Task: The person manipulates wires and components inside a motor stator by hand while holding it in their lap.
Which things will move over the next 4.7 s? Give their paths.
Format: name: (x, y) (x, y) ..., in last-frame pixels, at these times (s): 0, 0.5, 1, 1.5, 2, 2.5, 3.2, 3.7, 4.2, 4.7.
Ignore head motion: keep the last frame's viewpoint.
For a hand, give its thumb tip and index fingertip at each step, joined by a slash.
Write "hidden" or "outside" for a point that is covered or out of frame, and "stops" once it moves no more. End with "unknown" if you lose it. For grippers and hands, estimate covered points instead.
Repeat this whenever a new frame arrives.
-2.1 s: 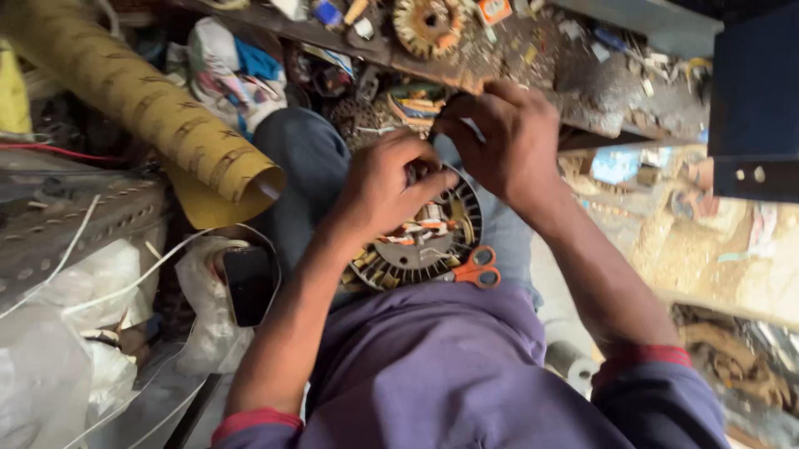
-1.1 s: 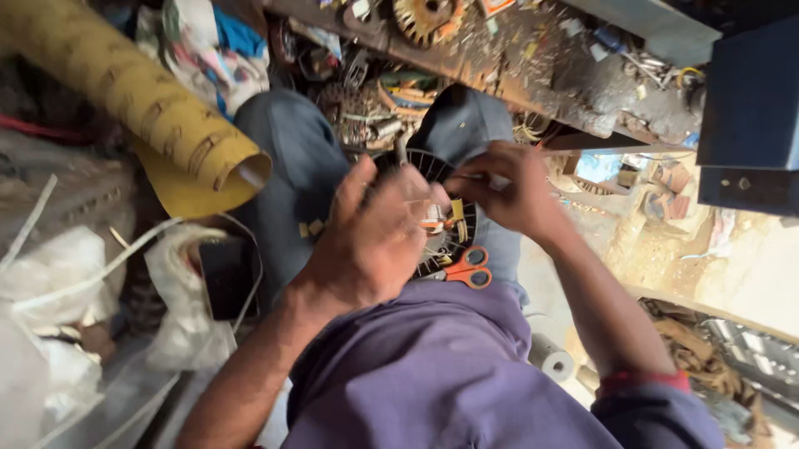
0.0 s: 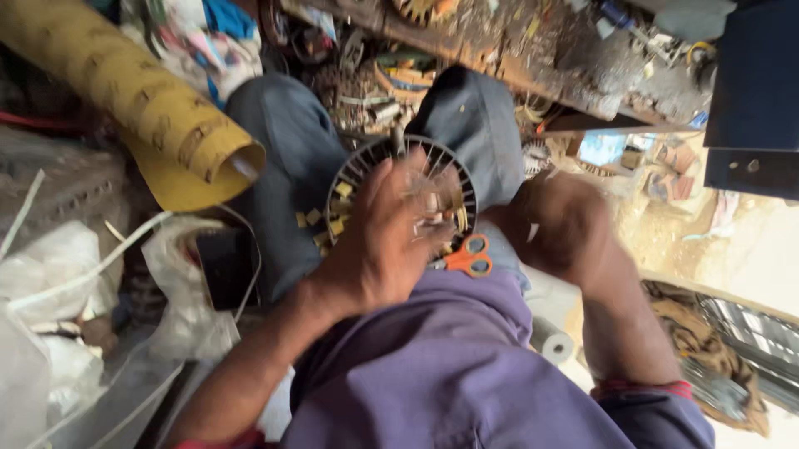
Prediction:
motor stator with metal shaft and copper coils: (424, 205) (416, 203) (407, 213) (451, 209) (426, 225) (429, 236) (445, 215) (444, 208) (423, 213) (425, 209)
thin copper wire: hidden hidden hidden (489, 102) hidden hidden hidden (457, 118) hidden hidden
left hand: (435, 242)/(442, 228) (413, 163)/(417, 154) (412, 185)/(412, 173) (446, 241)/(441, 230) (400, 211)/(404, 183) (408, 245)/(410, 236) (458, 187)/(448, 181) (445, 226)/(453, 215) (433, 234)/(440, 210) (432, 214)/(427, 189)
right hand: (484, 220)/(493, 218) (465, 258)/(466, 253) (444, 244)/(440, 237) (467, 180)/(464, 173) (473, 308)/(462, 293) (430, 191)/(431, 185) (459, 140)/(461, 127) (443, 170)/(449, 161) (490, 198)/(499, 192) (480, 280)/(470, 269)

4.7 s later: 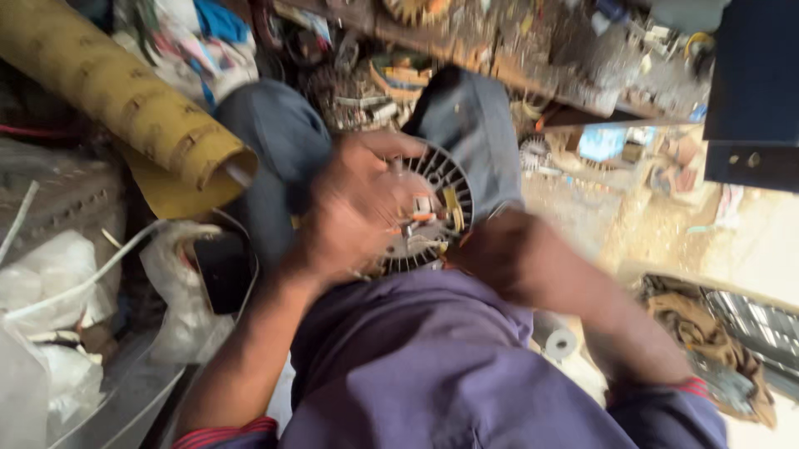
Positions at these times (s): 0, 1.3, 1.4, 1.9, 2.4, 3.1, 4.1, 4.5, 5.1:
motor stator with metal shaft and copper coils: (418, 208) (412, 213) (434, 205) (412, 202) (415, 208) (415, 212) (402, 205) (431, 208) (425, 209)
thin copper wire: hidden hidden (462, 92) (452, 99) (441, 107) hidden hidden hidden hidden
left hand: (425, 213)/(420, 187) (438, 231)/(446, 212) (438, 223)/(444, 208) (425, 226)/(430, 201) (416, 241)/(412, 227) (433, 224)/(429, 208) (416, 170)/(411, 157) (438, 173)/(436, 164) (443, 170)/(435, 158)
right hand: (478, 279)/(467, 268) (462, 197)/(463, 187) (449, 153)/(449, 148) (476, 231)/(470, 218) (451, 203)/(443, 200) (485, 201)/(486, 192) (447, 236)/(449, 230) (444, 134)/(454, 129) (444, 129)/(449, 120)

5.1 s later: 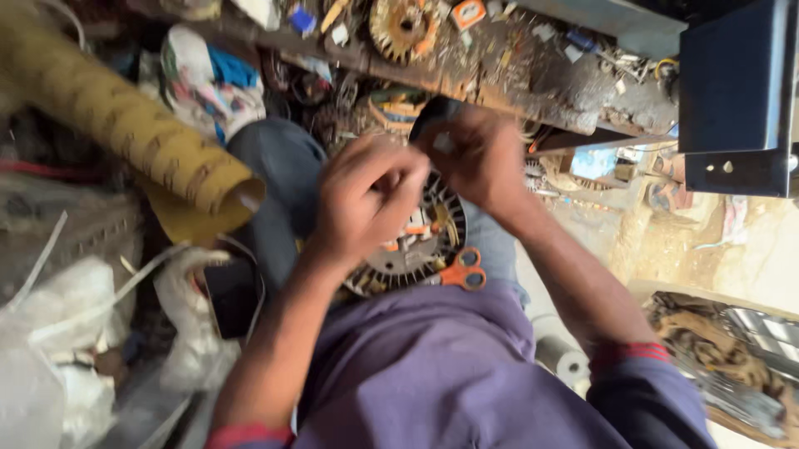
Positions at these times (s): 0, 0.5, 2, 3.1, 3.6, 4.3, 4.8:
motor stator with metal shaft and copper coils: (412, 224) (416, 224) (391, 226) (399, 227) (392, 233) (404, 227) (426, 218)
thin copper wire: hidden (429, 134) hidden (424, 166) (415, 169) hidden hidden
left hand: (427, 188)/(419, 177) (429, 233)/(418, 234) (416, 163)/(403, 160) (392, 188)/(398, 179) (408, 186)/(402, 173) (412, 197)/(403, 190) (420, 233)/(424, 230)
right hand: (427, 152)/(432, 144) (429, 184)/(427, 176) (420, 112)/(426, 109) (442, 300)/(439, 286) (424, 196)/(424, 191) (408, 150)/(412, 142) (434, 181)/(444, 174)

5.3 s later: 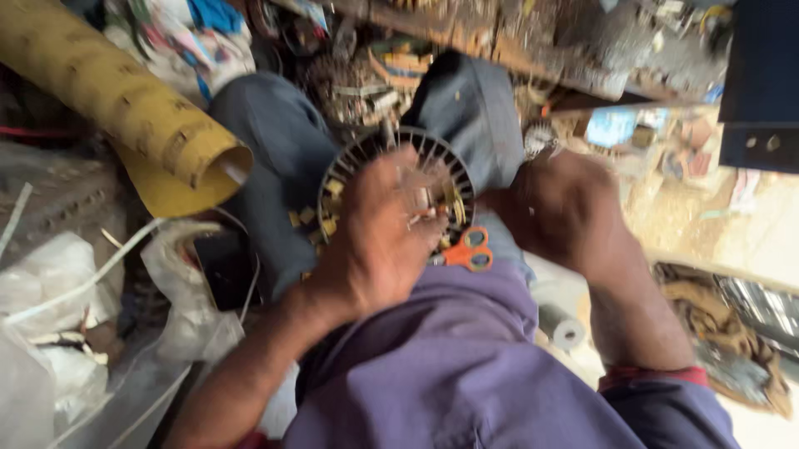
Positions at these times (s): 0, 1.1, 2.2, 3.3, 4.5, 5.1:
motor stator with metal shaft and copper coils: (418, 202) (398, 196) (382, 192) (406, 195) (404, 197) (418, 194)
thin copper wire: hidden hidden (422, 104) hidden hidden (464, 90)
left hand: (433, 234)/(436, 217) (403, 182)/(402, 168) (397, 147)/(395, 137) (432, 147)/(420, 133) (433, 149)/(414, 133) (418, 230)/(427, 214)
right hand: (480, 208)/(486, 199) (458, 250)/(455, 251) (430, 215)/(434, 209) (452, 163)/(460, 154) (453, 131)/(445, 109) (461, 191)/(451, 185)

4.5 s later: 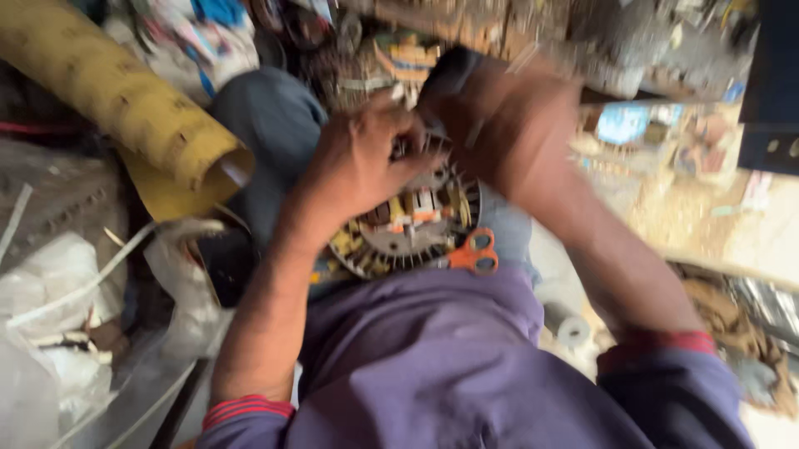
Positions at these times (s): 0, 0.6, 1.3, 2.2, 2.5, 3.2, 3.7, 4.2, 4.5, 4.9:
motor stator with metal shaft and copper coils: (407, 207) (420, 204) (397, 213) (428, 205) (388, 203) (409, 215) (388, 205) (401, 203) (403, 210) (403, 200)
thin copper wire: hidden (468, 101) hidden hidden (441, 111) (442, 141) hidden hidden hidden (434, 128)
left hand: (436, 159)/(417, 143) (421, 240)/(429, 224) (423, 176)/(421, 156) (429, 224)/(434, 209) (414, 166)/(410, 148) (408, 204)/(411, 191) (405, 168)/(398, 150) (430, 151)/(419, 141) (435, 231)/(440, 220) (415, 159)/(407, 147)
right hand: (456, 140)/(449, 118) (464, 201)/(454, 195) (448, 232)/(431, 216) (461, 166)/(463, 158) (417, 206)/(448, 205) (460, 248)/(474, 247) (431, 215)/(441, 214) (439, 157)/(441, 139) (476, 181)/(481, 175) (440, 229)/(457, 231)

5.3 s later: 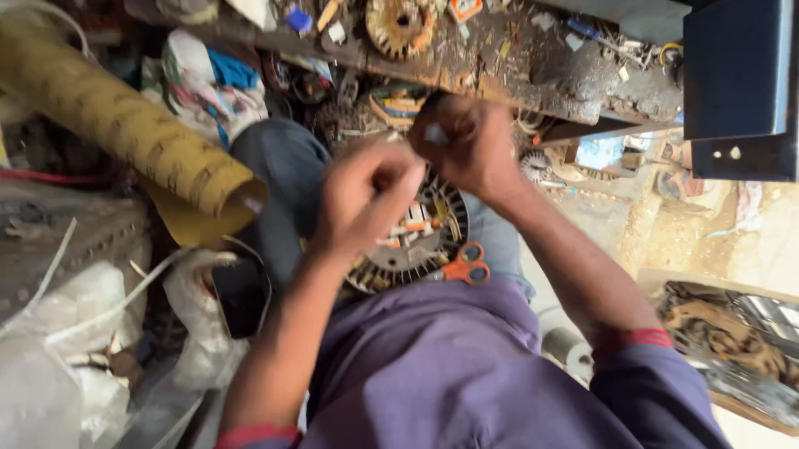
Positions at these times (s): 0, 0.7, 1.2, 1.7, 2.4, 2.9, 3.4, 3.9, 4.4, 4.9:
motor stator with metal shaft and copper coils: (411, 218) (387, 252) (411, 244) (434, 240) (390, 219) (381, 247) (388, 242) (407, 219) (393, 223) (374, 226)
left hand: (419, 187)/(410, 179) (387, 212)/(392, 203) (410, 281)/(412, 267) (435, 249)/(439, 237) (366, 225)/(370, 207) (359, 212)/(359, 207) (406, 212)/(403, 196) (403, 180)/(396, 178) (387, 246)/(396, 236) (371, 254)/(384, 242)
right hand: (421, 136)/(423, 135) (422, 232)/(414, 215) (434, 224)/(428, 222) (412, 199)/(413, 194) (403, 199)/(403, 190) (444, 302)/(446, 293) (422, 215)/(429, 213) (430, 153)/(434, 146) (449, 257)/(436, 237) (419, 224)/(411, 218)

